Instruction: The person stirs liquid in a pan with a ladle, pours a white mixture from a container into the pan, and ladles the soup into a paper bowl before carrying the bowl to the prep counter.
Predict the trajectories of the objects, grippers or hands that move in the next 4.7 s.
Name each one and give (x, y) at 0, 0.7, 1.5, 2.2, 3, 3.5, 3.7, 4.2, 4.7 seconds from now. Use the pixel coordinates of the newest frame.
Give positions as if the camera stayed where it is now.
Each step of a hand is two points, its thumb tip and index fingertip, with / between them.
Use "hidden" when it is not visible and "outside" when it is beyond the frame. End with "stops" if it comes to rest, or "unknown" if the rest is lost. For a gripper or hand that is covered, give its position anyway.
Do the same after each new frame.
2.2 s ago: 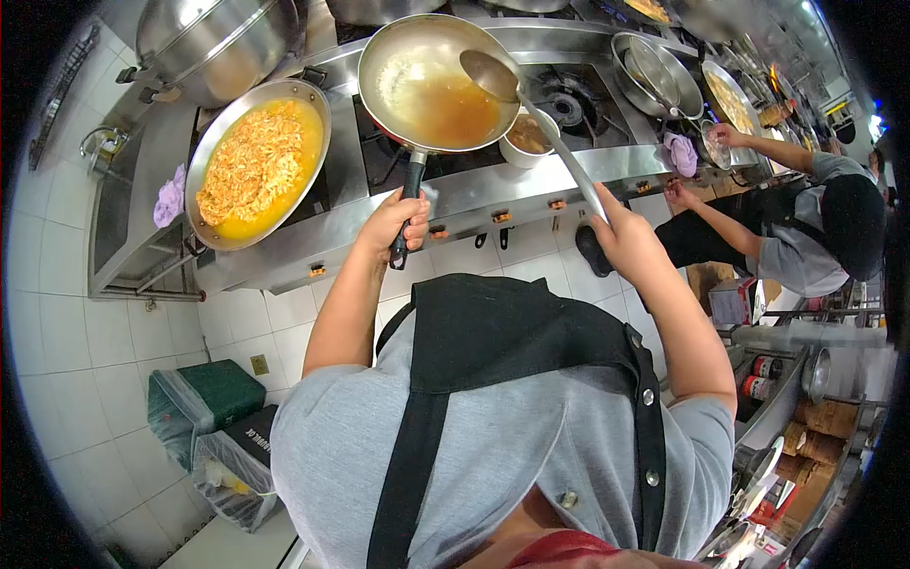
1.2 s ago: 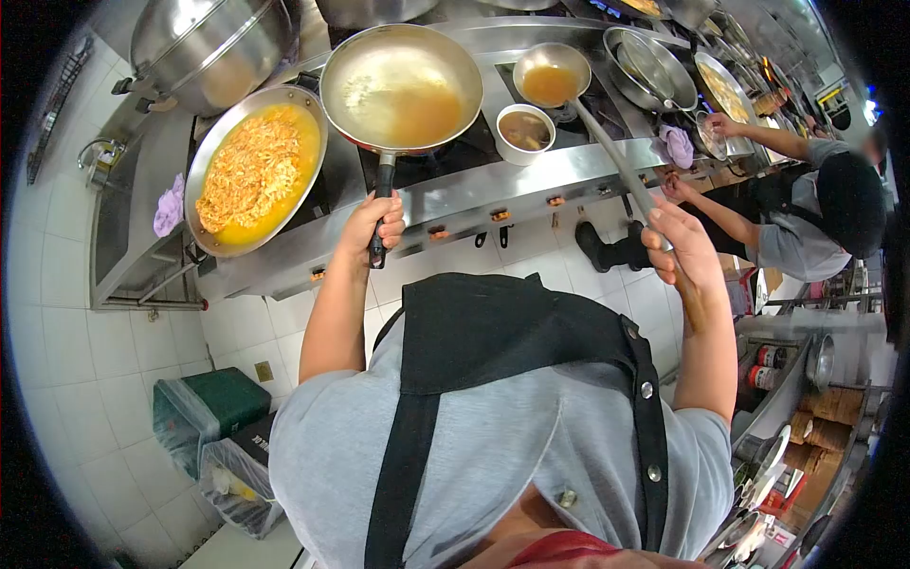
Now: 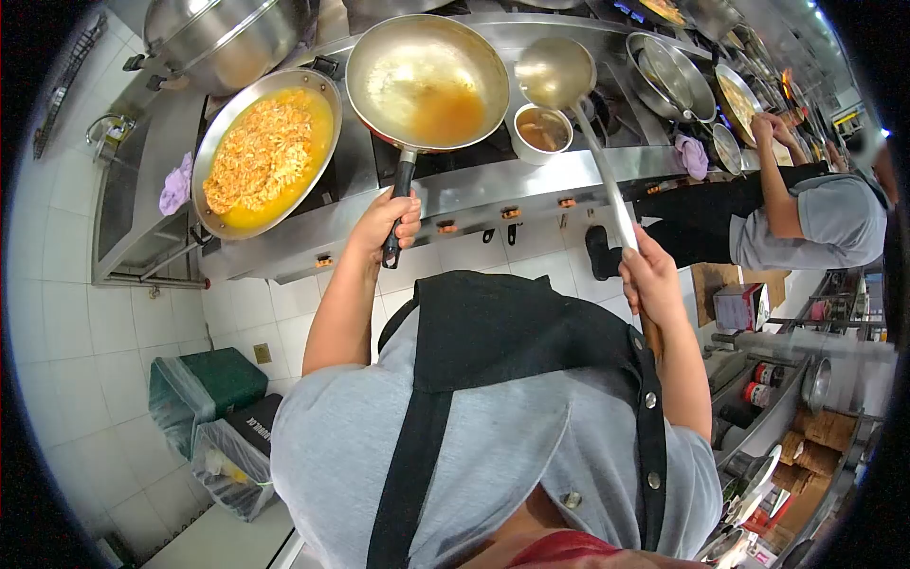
red frying pan with black handle: (425, 88) (434, 90) (419, 89) (430, 86) (491, 68) (572, 61) (582, 72) (591, 82) (593, 80)
steel ladle with wooden grip: (591, 139) (516, 167) (589, 136) (617, 152) (585, 86) (629, 106) (633, 105) (624, 107) (626, 110)
left hand: (416, 200)/(411, 196) (422, 202)/(420, 197) (410, 203)/(406, 199) (419, 194)/(414, 190) (464, 185)/(463, 181) (595, 123)/(581, 131) (616, 123)/(605, 130) (621, 139)/(623, 151) (527, 144)/(524, 144)
right hand: (630, 251)/(626, 224) (582, 228)/(568, 215) (651, 215)/(632, 202) (660, 231)/(647, 219) (634, 199)/(640, 162) (671, 170)/(664, 154) (667, 160)/(658, 148) (655, 137)/(642, 136) (646, 128)/(640, 117)

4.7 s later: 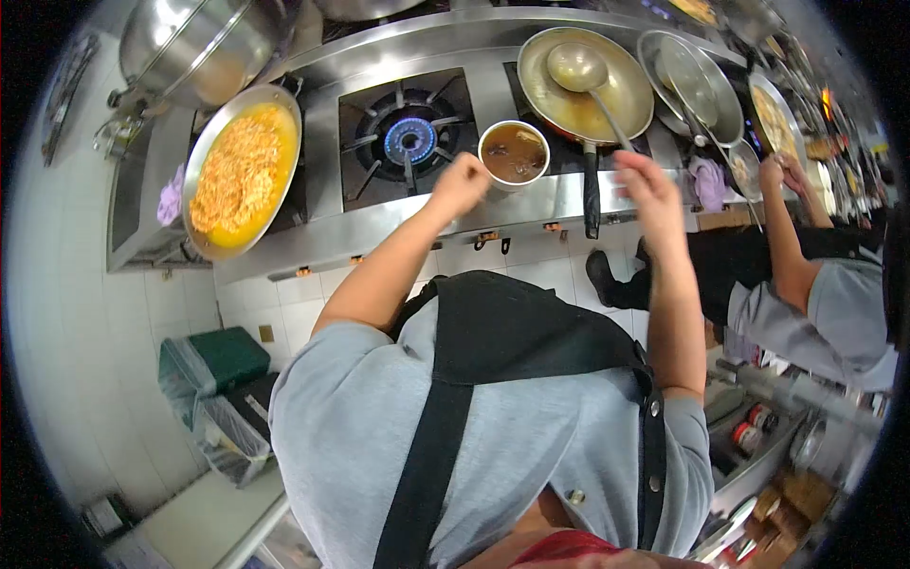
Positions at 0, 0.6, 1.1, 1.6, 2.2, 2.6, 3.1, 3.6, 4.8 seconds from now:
white paper soup bowl: (513, 155) (514, 155) (510, 193) (589, 334) (731, 440) (759, 474) (763, 494) (746, 499) (743, 505)
white plate: hidden hidden (739, 517) (739, 517) (739, 517) (739, 517) (739, 517) (739, 517) (766, 491)
left hand: (487, 175)/(484, 174) (491, 134)/(492, 137) (485, 170)/(483, 175) (567, 310)/(566, 315) (742, 422)/(736, 425) (773, 460)/(771, 459) (776, 484)/(774, 481) (757, 489)/(755, 488) (752, 496)/(749, 493)
right hand: (624, 172)/(621, 154) (530, 173)/(544, 167) (524, 215)/(539, 205) (599, 357)/(612, 342) (723, 461)/(729, 456) (750, 491)/(751, 490) (757, 510)/(756, 510) (739, 512)/(738, 513) (753, 506)/(754, 508)

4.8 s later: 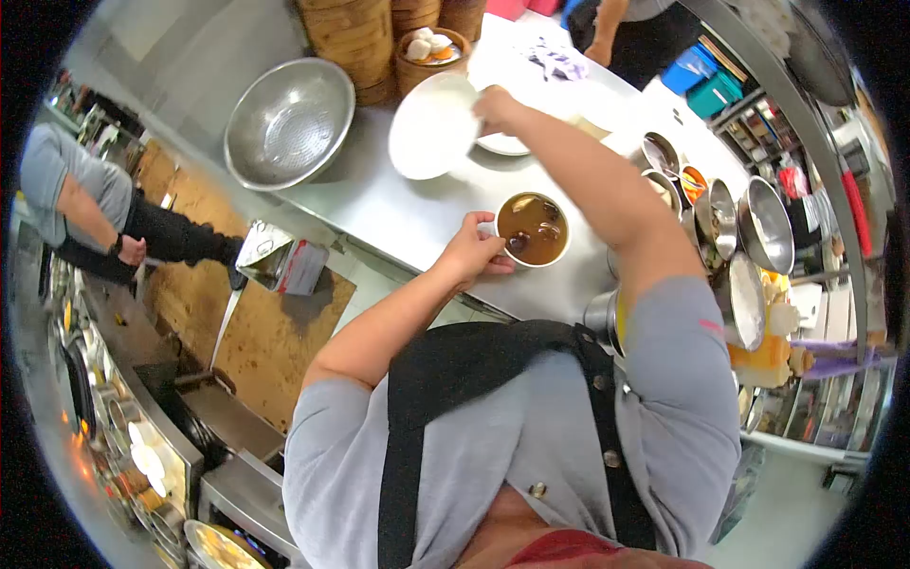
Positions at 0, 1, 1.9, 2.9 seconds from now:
white paper soup bowl: (530, 230) (606, 159) hidden hidden
white plate: (434, 125) (525, 150) hidden hidden
left hand: (507, 241)/(494, 221) (593, 163)/(576, 141) (813, 372)/(824, 351) (713, 558)/(713, 552)
right hand: (477, 126)/(477, 114) (669, 299)/(654, 275) (699, 509)/(707, 495) (564, 554)/(557, 554)

